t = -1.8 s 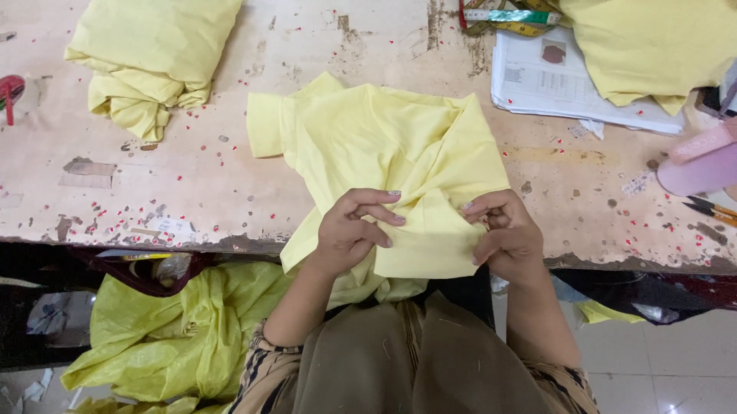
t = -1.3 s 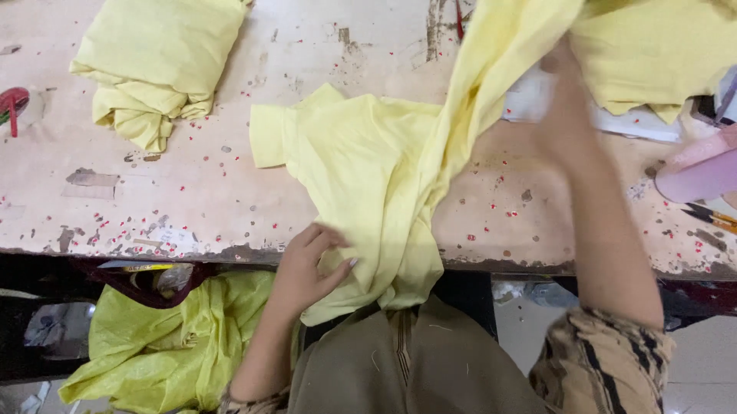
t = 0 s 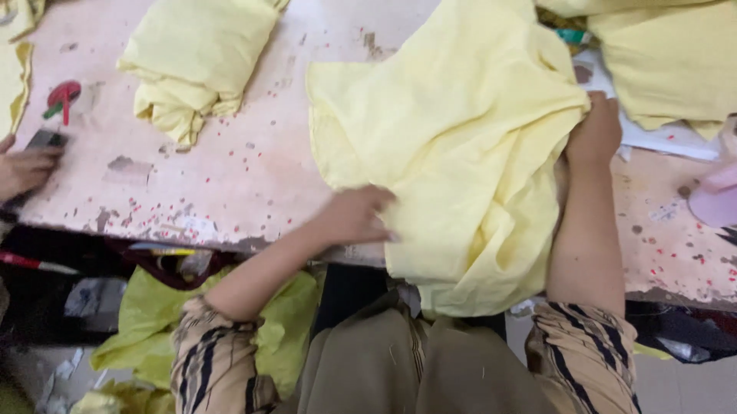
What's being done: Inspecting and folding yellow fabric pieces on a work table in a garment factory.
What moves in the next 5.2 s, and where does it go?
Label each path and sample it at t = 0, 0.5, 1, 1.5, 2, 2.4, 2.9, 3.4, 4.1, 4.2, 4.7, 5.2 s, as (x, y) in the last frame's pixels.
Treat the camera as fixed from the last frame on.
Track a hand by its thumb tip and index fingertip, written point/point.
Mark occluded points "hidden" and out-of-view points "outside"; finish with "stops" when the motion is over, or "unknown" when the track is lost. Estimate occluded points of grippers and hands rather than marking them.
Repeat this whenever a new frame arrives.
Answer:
pale yellow shirt: (461, 155) (443, 96) (422, 111) (436, 96) (425, 113) (435, 164) (421, 181) (407, 174) (413, 154) (409, 153) (422, 156) (418, 166)
left hand: (387, 228)/(387, 203) (331, 146)/(315, 119) (237, 80)/(229, 37) (345, 146)/(338, 148) (397, 268)/(401, 263) (308, 160)/(297, 149) (276, 92)/(257, 79) (266, 88)/(240, 61) (308, 114)/(308, 116) (312, 116)/(306, 115) (385, 243)/(386, 244) (387, 260)/(380, 226)
right hand: (574, 104)/(582, 98) (576, 117)/(581, 101) (582, 112)/(586, 85) (572, 117)/(584, 83) (428, 244)/(419, 232) (442, 311)/(421, 317) (476, 340)/(472, 343) (478, 337)/(467, 332) (440, 290)/(432, 288) (435, 271)/(430, 263) (395, 244)/(391, 241) (390, 233)/(393, 225)

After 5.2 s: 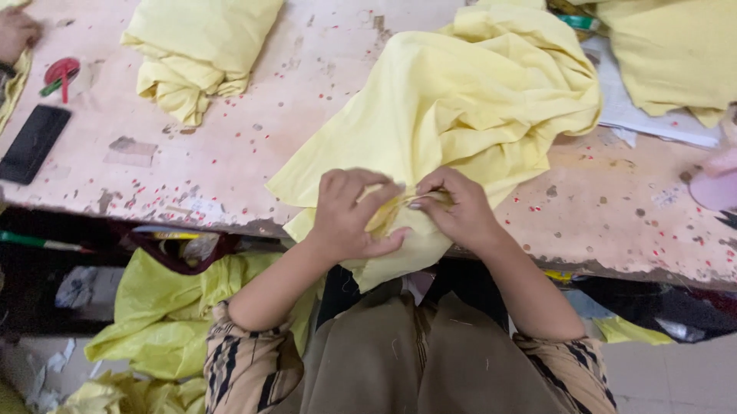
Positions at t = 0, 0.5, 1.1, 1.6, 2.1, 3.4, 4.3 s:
pale yellow shirt: (443, 132) (432, 125) (418, 30) (441, 100) (443, 106) (408, 84) (402, 89)
left hand: (412, 224)/(407, 190) (308, 180)/(310, 173) (198, 3)/(186, 34) (287, 146)/(290, 143) (290, 168)/(296, 164) (334, 148)/(317, 103) (327, 156)/(324, 124)
right hand: (412, 201)/(415, 193) (517, 151)/(512, 121) (667, 23)/(657, 5) (577, 144)/(575, 134) (569, 163)/(572, 148) (567, 11)/outside (415, 65)/(409, 9)

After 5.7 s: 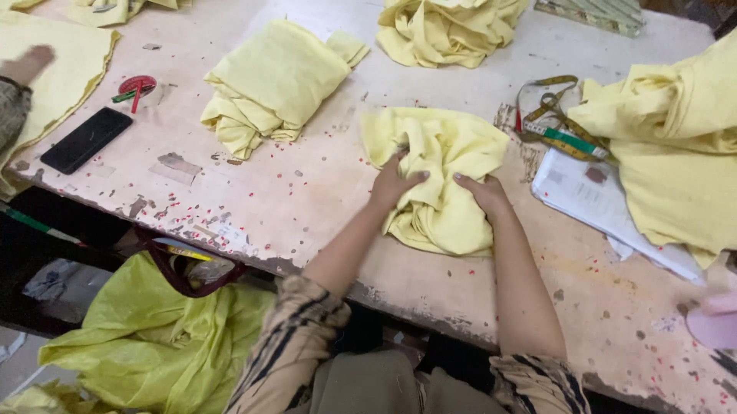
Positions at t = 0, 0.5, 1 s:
pale yellow shirt: (440, 178) (455, 178) (560, 179)
left hand: (427, 177)/(402, 150) (415, 179)/(422, 159) (422, 189)/(426, 170)
right hand: (451, 175)/(469, 175) (486, 173)/(505, 149) (584, 140)/(594, 120)

